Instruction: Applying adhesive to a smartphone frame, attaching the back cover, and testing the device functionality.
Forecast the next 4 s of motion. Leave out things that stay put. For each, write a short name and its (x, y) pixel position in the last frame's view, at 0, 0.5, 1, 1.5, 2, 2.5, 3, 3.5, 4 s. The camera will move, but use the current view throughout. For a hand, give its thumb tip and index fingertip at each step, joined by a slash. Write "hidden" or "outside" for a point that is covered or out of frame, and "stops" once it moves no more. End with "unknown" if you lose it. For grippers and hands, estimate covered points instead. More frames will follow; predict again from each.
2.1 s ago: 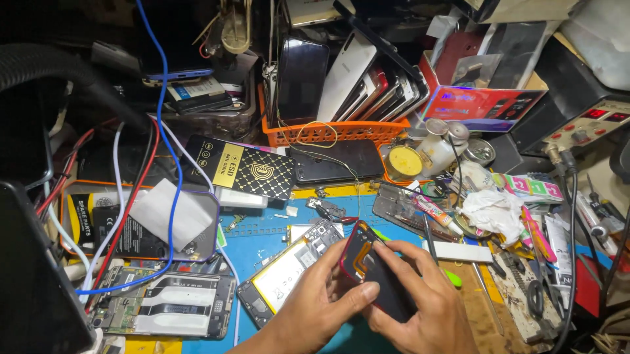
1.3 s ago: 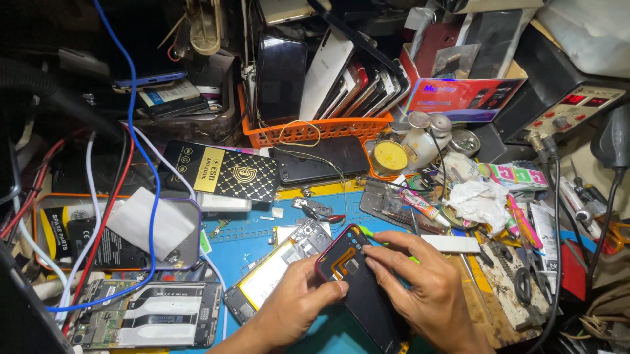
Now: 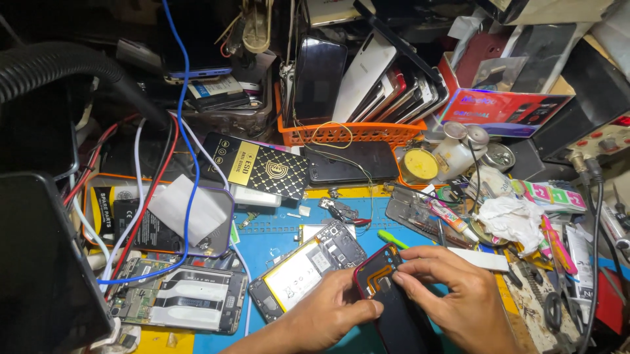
red phone back cover with black inside: (396, 303) (395, 303) (393, 305) (387, 298) (389, 306) (387, 302) (356, 299) (363, 303) (366, 300)
left hand: (380, 308)/(395, 292) (375, 301)/(391, 291) (378, 306)/(392, 296) (377, 300)/(388, 288) (371, 299)/(377, 297) (370, 297)/(387, 290) (348, 274)/(360, 243) (351, 277)/(364, 247) (357, 281)/(363, 249)
right hand: (398, 279)/(401, 273) (420, 272)/(417, 270) (404, 274)/(408, 273) (401, 282)/(392, 265) (397, 286)/(395, 276) (404, 270)/(405, 271) (420, 273)/(423, 276) (419, 285)/(420, 284) (463, 237)/(467, 224)

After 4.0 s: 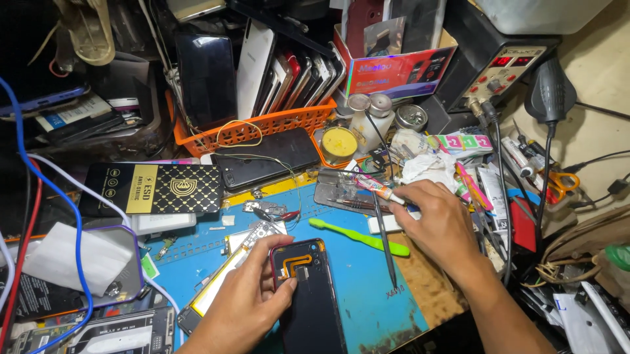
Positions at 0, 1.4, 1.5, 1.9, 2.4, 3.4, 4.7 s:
red phone back cover with black inside: (307, 298) (313, 304) (313, 306) (312, 297) (312, 297) (372, 264) (297, 291)
small glue tube: (373, 185) (424, 238) (402, 267) (357, 305) (346, 317) (423, 256) (354, 274)
white glue tube cap: (396, 199) (411, 186) (375, 227) (320, 308) (316, 301) (310, 291) hidden
left hand: (294, 282)/(296, 246) (301, 283)/(286, 240) (305, 279)/(293, 240) (319, 309)/(313, 310) (317, 308)/(293, 328) (320, 297)/(302, 287) (294, 271)/(304, 268)
right hand: (393, 206)/(395, 193) (420, 197)/(416, 181) (386, 230)/(383, 223) (339, 323)/(326, 287) (337, 328)/(332, 305) (396, 253)/(401, 252) (333, 274)/(337, 260)

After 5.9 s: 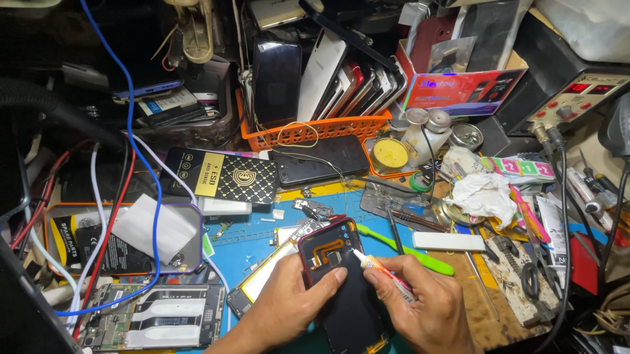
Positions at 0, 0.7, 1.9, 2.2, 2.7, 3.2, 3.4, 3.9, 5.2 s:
small glue tube: (392, 280) (391, 281) (392, 282) (394, 282) (423, 277) (436, 251) (418, 257) (411, 290) (403, 295)
left hand: (342, 270)/(347, 269) (342, 271)/(348, 269) (341, 271)/(345, 273) (341, 271)/(345, 273) (343, 267)/(353, 259) (346, 272)/(333, 282) (345, 272)/(352, 272) (349, 272)/(353, 280) (349, 275)/(345, 286)
right hand: (372, 276)/(378, 266) (372, 277)/(378, 267) (372, 279)/(377, 271) (373, 278)/(379, 268) (416, 266)/(410, 262) (435, 251)/(435, 230) (419, 259)/(417, 235) (390, 282)/(394, 267) (381, 286)/(383, 271)

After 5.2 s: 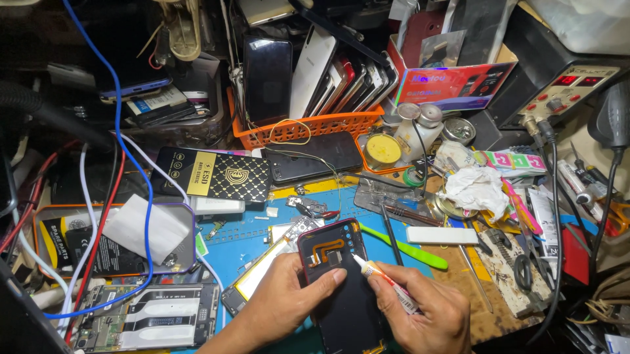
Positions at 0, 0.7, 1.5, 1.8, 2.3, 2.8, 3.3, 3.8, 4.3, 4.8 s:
red phone back cover with black inside: (341, 288) (342, 288) (338, 289) (335, 296) (321, 282) (304, 306) (318, 323) (319, 324) (322, 326) (329, 328)
small glue tube: (396, 290) (398, 288) (388, 247) (372, 235) (368, 252) (362, 273) (356, 297) (354, 298) (355, 304) (365, 314)
white glue tube cap: hidden hidden hidden hidden hidden hidden (376, 262) (373, 266) (371, 268) (365, 304)
left hand: (343, 271)/(339, 282) (342, 270)/(344, 277) (339, 271)/(354, 259) (337, 276)/(352, 254) (321, 259)/(334, 245) (312, 305)/(331, 292) (322, 340)/(325, 342) (321, 342)/(327, 344) (322, 346)/(335, 343) outside
right hand: (375, 282)/(377, 267) (378, 279)/(380, 266) (385, 259)/(389, 225) (368, 255)/(377, 228) (351, 261)/(343, 253) (339, 299)/(346, 293) (376, 268)/(372, 257) (373, 273)/(368, 261) (373, 277)/(366, 257) (370, 296)/(366, 291)

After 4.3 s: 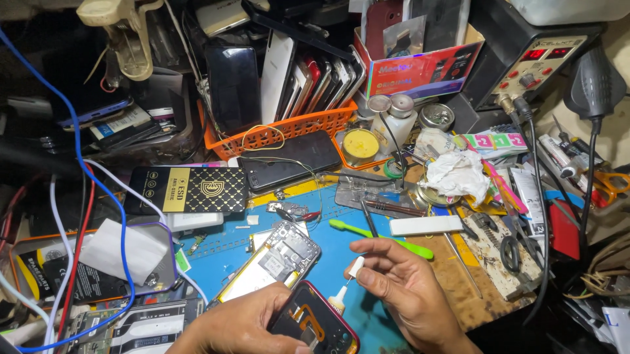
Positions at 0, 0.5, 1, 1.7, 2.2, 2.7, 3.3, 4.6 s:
red phone back cover with black inside: (308, 330) (315, 332) (325, 321) (328, 293) (333, 291) (345, 284) (328, 274) (295, 250)
small glue tube: (335, 306) (343, 316) (359, 302) (484, 153) stops
white glue tube cap: (356, 266) (351, 304) (369, 292) hidden hidden hidden hidden hidden
left hand: (307, 351)/(325, 345) outside (330, 332)/(346, 323) (321, 279)/(336, 265) (328, 273)/(342, 253) (342, 260)/(337, 266) (327, 251)/(301, 205) (291, 224)/(301, 225)
right hand: (358, 275)/(351, 255) (354, 296)/(352, 290) (377, 276)/(389, 303) (419, 247)/(418, 236) (377, 264)/(380, 266) (398, 256)/(395, 256) (371, 252)/(374, 252) (295, 226)/(295, 223)

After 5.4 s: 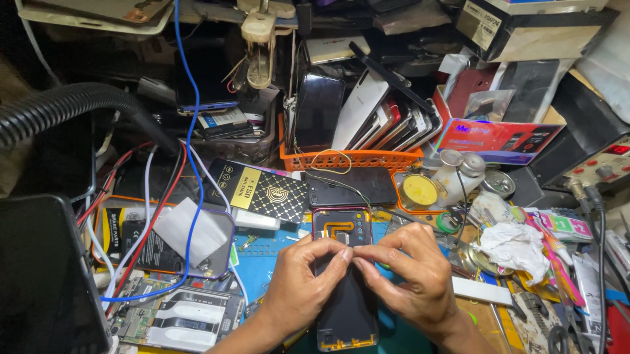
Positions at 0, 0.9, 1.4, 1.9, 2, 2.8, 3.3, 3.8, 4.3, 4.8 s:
left hand: (349, 252)/(354, 260) (351, 255)/(357, 262) (355, 260)/(359, 264) (345, 259)/(339, 201) (343, 257)/(324, 192) (345, 263)/(339, 208) (345, 263)/(340, 208) (344, 262)/(338, 207) (342, 257)/(334, 206) (341, 256)/(328, 200)
right hand: (357, 256)/(357, 250) (360, 258)/(360, 254) (363, 256)/(361, 254) (369, 248)/(370, 249) (366, 251)/(369, 251) (368, 247)/(368, 244) (366, 252)/(366, 246) (364, 254)/(364, 248) (362, 263)/(357, 249) (374, 250)/(376, 223)

